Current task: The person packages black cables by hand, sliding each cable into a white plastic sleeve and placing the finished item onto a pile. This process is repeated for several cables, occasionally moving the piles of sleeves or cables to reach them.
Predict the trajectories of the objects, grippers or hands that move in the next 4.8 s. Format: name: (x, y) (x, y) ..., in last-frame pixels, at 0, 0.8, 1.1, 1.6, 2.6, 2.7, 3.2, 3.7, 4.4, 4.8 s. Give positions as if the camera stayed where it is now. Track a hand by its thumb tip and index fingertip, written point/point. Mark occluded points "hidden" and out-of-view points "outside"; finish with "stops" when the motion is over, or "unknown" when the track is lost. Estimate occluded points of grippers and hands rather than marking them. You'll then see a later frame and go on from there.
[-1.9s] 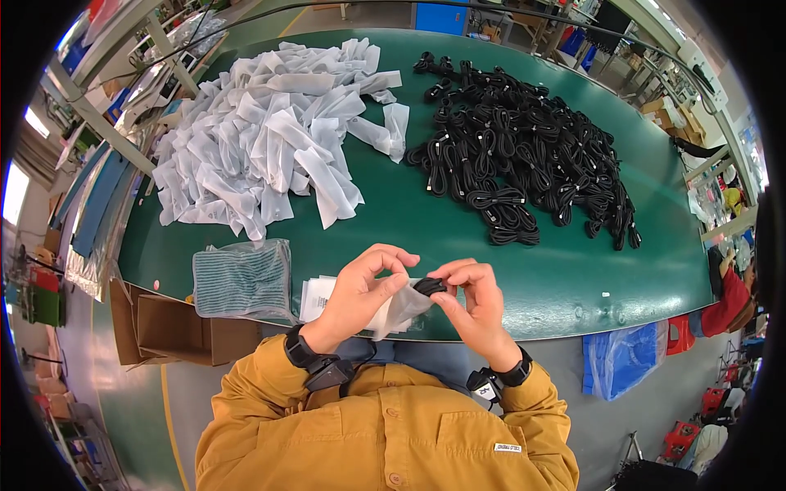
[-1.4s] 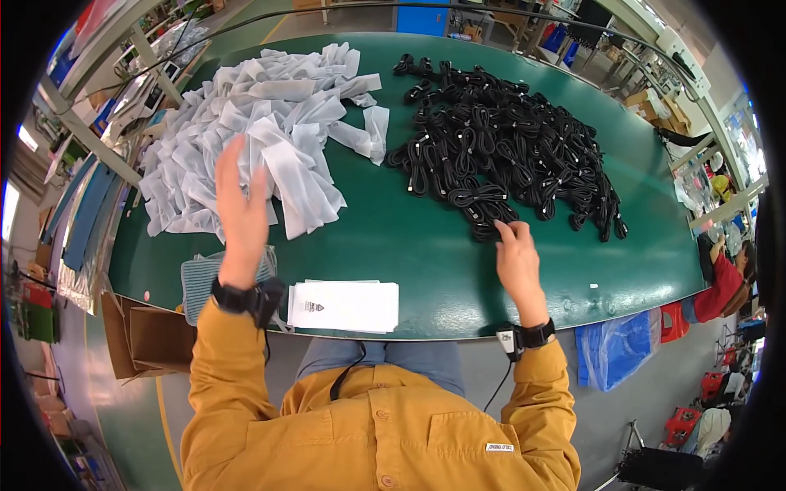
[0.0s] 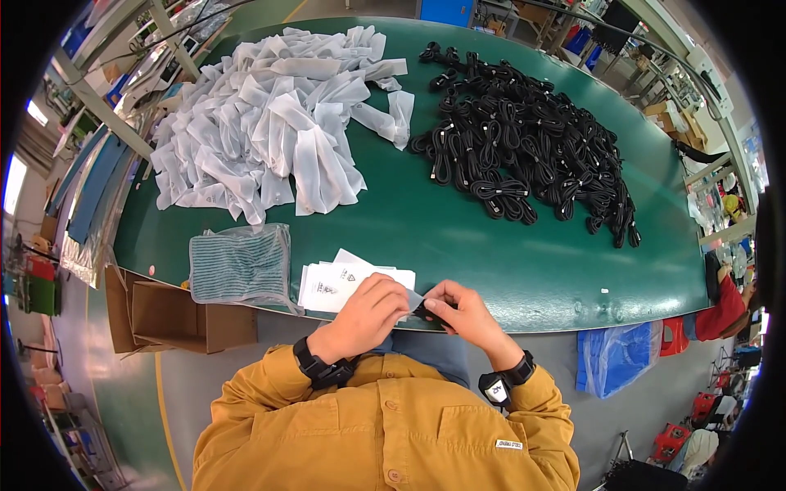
coiled black cable: (432, 312) (424, 289) (423, 286) (407, 284) hidden hidden hidden hidden hidden hidden
white plastic sleeve: (375, 280) (386, 287) (385, 288) (378, 280) (388, 232) (347, 182) (309, 156) (309, 156) (309, 156) hidden
coiled black cable: hidden hidden hidden hidden hidden hidden (499, 203) (429, 293) (431, 318) (415, 267)
white plastic sleeve: hidden hidden hidden hidden hidden hidden (353, 287) (353, 288) (374, 267) (399, 275)
left hand: (401, 309)/(401, 305) (383, 285)/(380, 281) (384, 291)/(379, 290) (375, 278)/(371, 274) (363, 206)/(365, 207) (315, 146)/(321, 142) (399, 310)/(400, 302) (390, 297)/(389, 295) (400, 308)/(401, 304) (397, 259)/(394, 255)
right hand: (425, 313)/(421, 299) (439, 268)/(440, 283) (439, 266)/(442, 282) (421, 296)/(424, 287) (448, 234)/(449, 221) (493, 202)/(492, 186) (501, 215)/(502, 201) (441, 304)/(438, 282) (429, 320)/(420, 304) (429, 282)/(429, 261)

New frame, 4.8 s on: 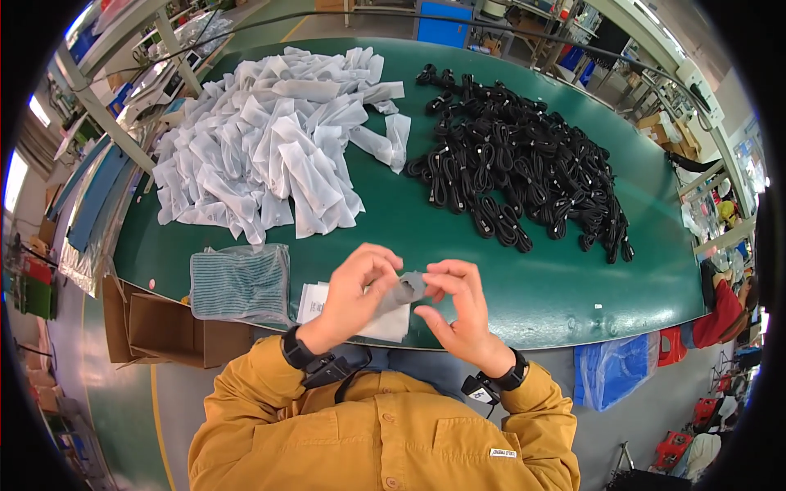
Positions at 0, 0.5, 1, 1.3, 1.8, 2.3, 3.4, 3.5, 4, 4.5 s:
white plastic sleeve: (395, 295) (348, 160) (348, 160) (348, 160) (348, 160) (348, 160) hidden hidden hidden hidden
coiled black cable: hidden hidden (466, 226) (459, 257) (418, 322) (411, 293) hidden hidden hidden hidden
white plastic sleeve: hidden hidden (351, 304) (351, 309) (352, 309) (389, 308) (369, 194) stops
coiled black cable: hidden hidden hidden hidden (457, 201) (457, 201) (448, 308) (443, 314) (436, 335) (407, 277)
white plastic sleeve: hidden hidden hidden hidden hidden hidden (350, 307) (350, 307) (360, 300) (397, 282)
left hand: (394, 279)/(390, 275) (335, 174)/(337, 157) (396, 324)/(393, 319) (392, 318)/(389, 316) (387, 317)/(385, 312) (393, 295)/(392, 289) (391, 320)/(389, 316) (390, 319)/(388, 315) (400, 329)/(399, 327) (392, 270)/(389, 268)
right hand: (425, 301)/(425, 281) (419, 186)/(419, 158) (472, 239)/(469, 210) (459, 270)/(459, 245) (438, 328)/(424, 313) (425, 312)/(419, 288) (466, 319)/(473, 312) (460, 324)/(468, 316) (440, 328)/(444, 323) (431, 287)/(427, 268)

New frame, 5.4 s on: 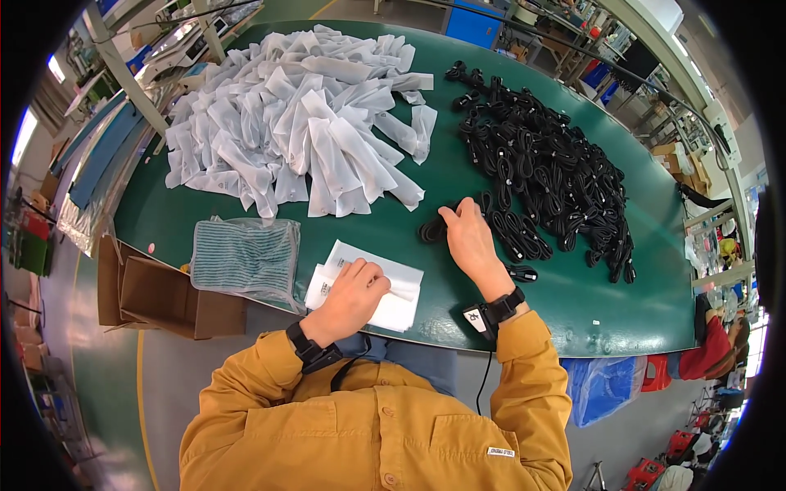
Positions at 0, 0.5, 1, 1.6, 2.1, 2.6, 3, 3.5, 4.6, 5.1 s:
coiled black cable: (445, 225) (443, 257) (441, 304) (440, 305) (435, 305) (428, 319) (417, 305) hidden hidden hidden
white plastic sleeve: (375, 280) (360, 293) (359, 294) (358, 294) (359, 294) (366, 284) (395, 297) (417, 277) (388, 169) hidden
left hand: (382, 295)/(384, 287) (389, 321)/(390, 309) (396, 309)/(394, 304) (391, 301)/(389, 299) (391, 301)/(391, 299) (395, 305)/(396, 303) (395, 293)/(396, 288) (409, 241)/(411, 247) (377, 153)/(374, 132) (339, 217)/(368, 163)
right hand: (454, 228)/(447, 205) (441, 268)/(456, 252) (438, 314)/(453, 299) (438, 315)/(450, 301) (437, 316)/(444, 304) (426, 320)/(431, 306) (422, 314)/(421, 299) (435, 277)/(450, 251) (441, 228)/(451, 203) (379, 191)/(407, 133)

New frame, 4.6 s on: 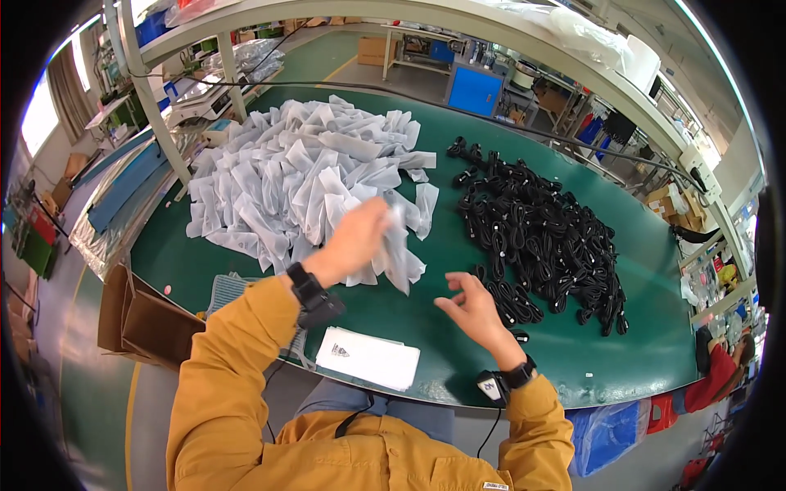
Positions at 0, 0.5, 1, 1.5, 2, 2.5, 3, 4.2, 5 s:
coiled black cable: hidden hidden hidden hidden hidden (469, 332) (474, 327) (467, 342) (429, 375)
pile of white sleeved cables: (305, 184) (304, 183) (303, 170) (306, 163) (307, 169) stops
left hand: (386, 231)/(384, 212) (348, 285)/(377, 238) (330, 243)/(355, 206) (326, 239)/(352, 206) (330, 243)/(350, 210) (332, 252)/(349, 219) (275, 326)/(274, 312) (349, 350)/(352, 342) (393, 366)/(394, 364)
right hand: (441, 299)/(450, 276) (385, 263)/(413, 209) (370, 224)/(384, 175) (453, 164)/(457, 148) (455, 186)/(463, 168) (455, 242)/(457, 219) (466, 328)/(469, 319) (471, 353)/(476, 337) (435, 386)/(436, 367)

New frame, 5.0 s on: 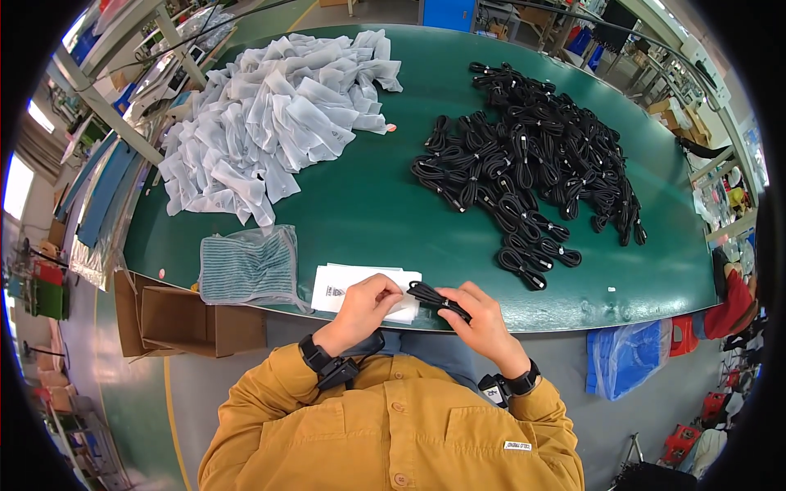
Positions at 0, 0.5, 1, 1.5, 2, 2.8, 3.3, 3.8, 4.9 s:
coiled black cable: (438, 301) (439, 314) (429, 284) hidden hidden hidden hidden hidden hidden
white plastic sleeve: (362, 291) (363, 281) (392, 285) (406, 251) (325, 161) stops
coiled black cable: (521, 269) (521, 269) (521, 269) (521, 269) (513, 266) (437, 307) (436, 294) (436, 289) hidden
white plastic sleeve: hidden hidden hidden hidden (363, 290) (362, 290) (380, 291) (384, 288) (332, 188)
coiled black cable: hidden hidden hidden hidden hidden (528, 251) (528, 251) (528, 251) (499, 266)
left hand: (396, 297)/(396, 295) (407, 310)/(406, 307) (402, 271)/(398, 267) (393, 221)/(400, 229) (396, 301)/(401, 289) (399, 296)/(396, 293) (406, 297)/(404, 293) (405, 299)/(406, 296) (402, 309)/(403, 294)
right hand: (444, 313)/(441, 292) (439, 301)/(429, 309) (423, 291)/(429, 269) (432, 267)/(440, 249) (522, 283)/(527, 271) (449, 316)/(443, 295) (441, 304)/(434, 295) (449, 275)/(437, 279) (504, 280)/(511, 266)

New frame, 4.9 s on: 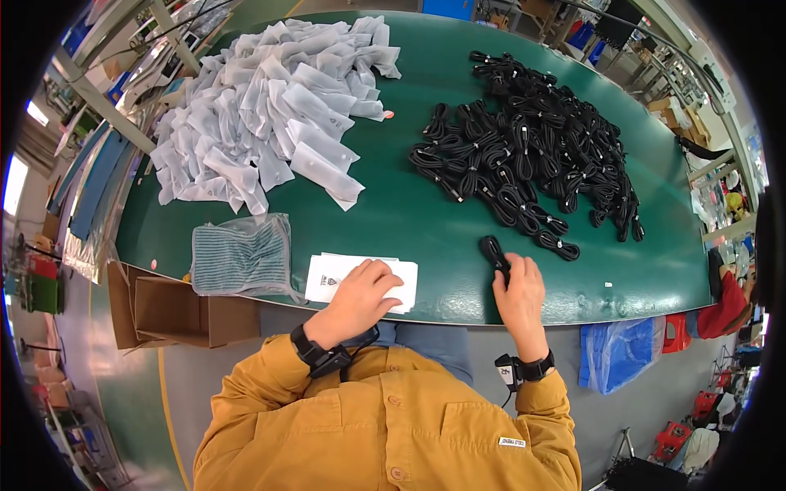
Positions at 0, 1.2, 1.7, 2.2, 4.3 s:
coiled black cable: (496, 258) (430, 289) hidden hidden hidden
white plastic sleeve: (359, 281) (384, 279) (360, 202) (325, 153) hidden
white plastic sleeve: hidden hidden hidden (357, 281) (346, 179)
left hand: (397, 301)/(398, 285) (397, 278)/(398, 275) (325, 159)/(335, 155) (398, 296)/(397, 288) (326, 141)/(342, 138)
right hand: (500, 272)/(508, 259) (426, 287)/(427, 272) (461, 252)/(461, 234) (521, 237)/(528, 222) (532, 246)/(536, 229)

